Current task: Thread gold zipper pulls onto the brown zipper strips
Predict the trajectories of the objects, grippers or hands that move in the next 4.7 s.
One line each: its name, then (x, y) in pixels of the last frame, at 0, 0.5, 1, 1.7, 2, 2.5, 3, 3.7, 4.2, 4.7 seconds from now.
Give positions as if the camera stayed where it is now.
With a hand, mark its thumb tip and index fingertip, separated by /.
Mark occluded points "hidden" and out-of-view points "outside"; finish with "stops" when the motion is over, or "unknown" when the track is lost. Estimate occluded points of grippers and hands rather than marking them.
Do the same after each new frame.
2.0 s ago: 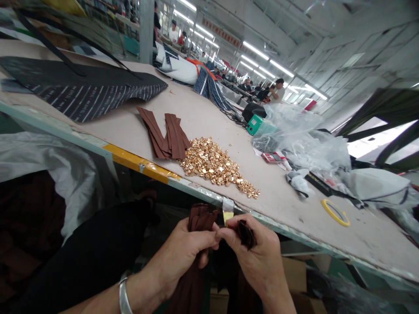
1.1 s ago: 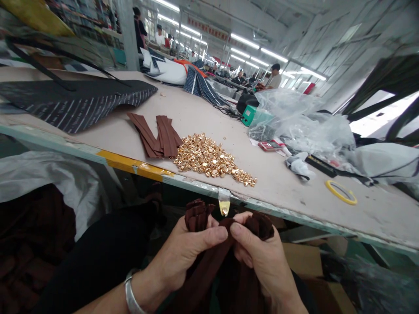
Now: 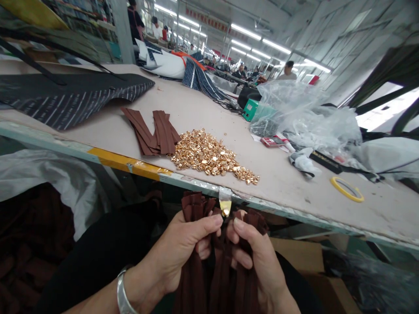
bundle of brown zipper strips: (196, 244) (198, 240) (200, 240) (200, 239) (202, 242) (204, 239) (192, 239) (190, 244) (201, 247) (200, 248)
bundle of brown zipper strips with gold pulls: (249, 255) (246, 249) (245, 247) (245, 236) (248, 231) (252, 232) (244, 220) (253, 230) (249, 244) (246, 241)
left hand: (225, 217)/(217, 231) (230, 219)/(228, 230) (229, 213)/(226, 224) (225, 203)/(216, 220) (230, 206)/(224, 212) (237, 235)/(230, 235) (219, 217)/(215, 224) (217, 211)/(215, 215) (229, 219)/(221, 224) (226, 215)/(220, 224)
right hand: (236, 218)/(235, 237) (230, 216)/(235, 232) (229, 211)/(231, 230) (231, 192)/(236, 208) (232, 177)/(233, 179) (228, 200)/(229, 216) (222, 168)/(229, 179) (227, 186)/(232, 196) (229, 225)/(219, 214) (228, 221)/(221, 208)

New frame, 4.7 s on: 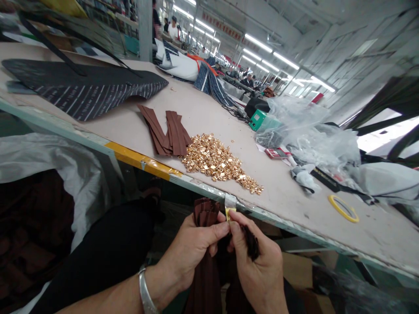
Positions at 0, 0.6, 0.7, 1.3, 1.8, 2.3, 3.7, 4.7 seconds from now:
bundle of brown zipper strips: (206, 251) (212, 259) (211, 259) (204, 255) (202, 254) (202, 245) (207, 238) (206, 240)
bundle of brown zipper strips with gold pulls: (250, 249) (261, 266) (263, 267) (256, 271) (251, 267) (251, 257) (251, 250) (254, 242)
left hand: (232, 222)/(225, 230) (242, 259)/(239, 269) (242, 243)/(240, 256) (235, 234)/(227, 245) (232, 231)/(221, 241) (232, 221)/(224, 234) (237, 214)/(229, 226) (239, 223)/(228, 228)
right hand: (233, 228)/(228, 214) (236, 236)/(236, 243) (239, 234)/(238, 243) (235, 240)/(231, 244) (229, 238)/(230, 239) (239, 222)/(242, 236) (236, 215)/(236, 229) (230, 198)/(231, 214)

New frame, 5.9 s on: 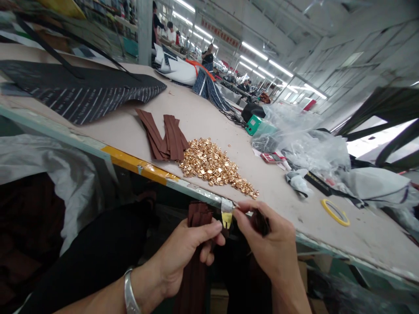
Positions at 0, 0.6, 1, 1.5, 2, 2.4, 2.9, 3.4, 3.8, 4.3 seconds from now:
bundle of brown zipper strips: (197, 251) (200, 255) (200, 255) (204, 257) (201, 260) (201, 261) (198, 254) (200, 250) (202, 247) (203, 243)
bundle of brown zipper strips with gold pulls: (258, 244) (256, 266) (251, 253) (243, 268) (249, 273) (257, 272) (248, 268) (246, 263) (245, 260) (243, 256)
gold zipper pull: hidden hidden hidden hidden (241, 279) (241, 280) (242, 282) (239, 275) (236, 271) (236, 267)
gold zipper pull: hidden (226, 228) (224, 224) (227, 222) (227, 222) (227, 222) (227, 222) (227, 222) (228, 223) (228, 218)
left hand: (223, 223)/(222, 233) (229, 233)/(219, 238) (229, 233)/(223, 231) (238, 259)/(230, 246) (229, 237)/(221, 238) (228, 235)/(218, 246) (227, 232)/(218, 237) (228, 230)/(219, 239) (231, 228)/(228, 237) (234, 221)/(230, 236)
right hand: (238, 212)/(238, 210) (235, 241)/(225, 237) (229, 230)/(226, 227) (217, 245)/(218, 253) (230, 239)/(227, 242) (231, 244)/(232, 240) (237, 235)/(239, 250) (232, 232)/(235, 245) (230, 226)/(231, 241) (231, 223)/(228, 238)

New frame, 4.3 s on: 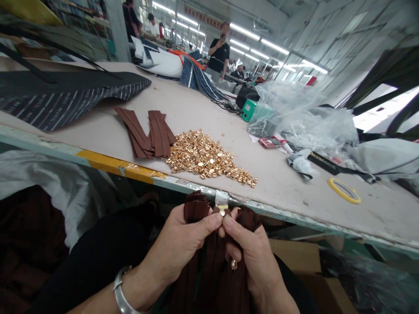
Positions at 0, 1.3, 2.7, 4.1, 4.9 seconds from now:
bundle of brown zipper strips: (194, 242) (196, 217) (195, 242) (195, 252) (191, 258)
bundle of brown zipper strips with gold pulls: (241, 251) (234, 219) (254, 231) (243, 247) (258, 259)
gold zipper pull: (234, 264) hidden hidden hidden (255, 281)
gold zipper pull: (223, 212) hidden hidden hidden (248, 270)
left hand: (227, 215)/(223, 231) (221, 210)/(213, 221) (224, 223)/(219, 231) (221, 222)/(216, 224) (227, 242)/(209, 249)
right hand: (225, 217)/(225, 233) (221, 202)/(223, 215) (242, 182)/(244, 186) (224, 221)/(221, 214) (235, 228)/(235, 227)

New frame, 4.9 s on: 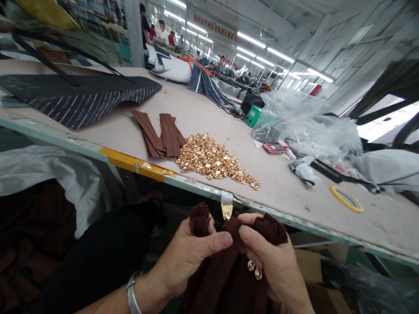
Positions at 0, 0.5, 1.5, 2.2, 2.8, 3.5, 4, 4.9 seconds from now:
bundle of brown zipper strips: (198, 249) (200, 249) (199, 239) (200, 239) (202, 234) (201, 240) (204, 239) (200, 241)
bundle of brown zipper strips with gold pulls: (261, 255) (254, 273) (246, 251) (245, 250) (244, 247) (250, 236) (268, 244) (254, 246)
gold zipper pull: (258, 274) (254, 273) (246, 270) (243, 263) (242, 259) hidden hidden hidden
gold zipper pull: (251, 265) (246, 266) (238, 267) (235, 261) (235, 255) hidden hidden hidden
left hand: (232, 237)/(214, 243) (225, 222)/(216, 233) (230, 222)/(221, 232) (230, 219)/(223, 230) (233, 213)/(226, 226) (229, 205)/(222, 218) (234, 229)/(227, 233) (231, 225)/(223, 227)
right hand: (240, 225)/(239, 225) (231, 249)/(225, 248) (233, 225)/(233, 241) (231, 220)/(227, 237) (232, 214)/(232, 230) (239, 187)/(245, 199) (246, 208)/(258, 221) (234, 220)/(229, 220)

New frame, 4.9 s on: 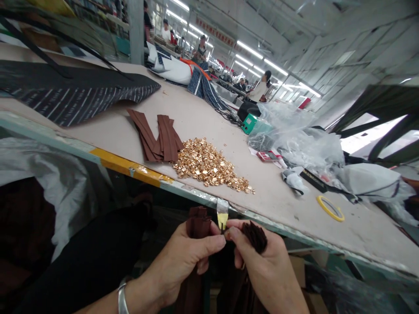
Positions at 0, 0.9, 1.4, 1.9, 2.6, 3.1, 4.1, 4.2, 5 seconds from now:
bundle of brown zipper strips: (195, 251) (193, 256) (196, 259) (196, 262) (195, 256) (199, 251) (197, 265) (197, 264) (194, 253)
bundle of brown zipper strips with gold pulls: (249, 256) (241, 248) (239, 249) (240, 250) (240, 247) (237, 274) (248, 288) (253, 278) (241, 266)
gold zipper pull: (226, 232) (221, 226) hidden hidden hidden (223, 223) stops
left hand: (227, 235)/(218, 237) (223, 241)/(216, 244) (226, 252)/(219, 251) (227, 253)/(220, 250) (223, 232)/(220, 239) (232, 258)/(228, 244) (224, 234)/(213, 246) (224, 235)/(212, 249) (223, 232)/(214, 241)
right hand: (230, 230)/(224, 229) (224, 225)/(220, 222) (224, 229)/(221, 228) (224, 230)/(223, 228) (224, 227)/(221, 228) (211, 251)/(213, 243) (222, 266)/(219, 267) (228, 253)/(227, 254) (229, 233)/(231, 250)

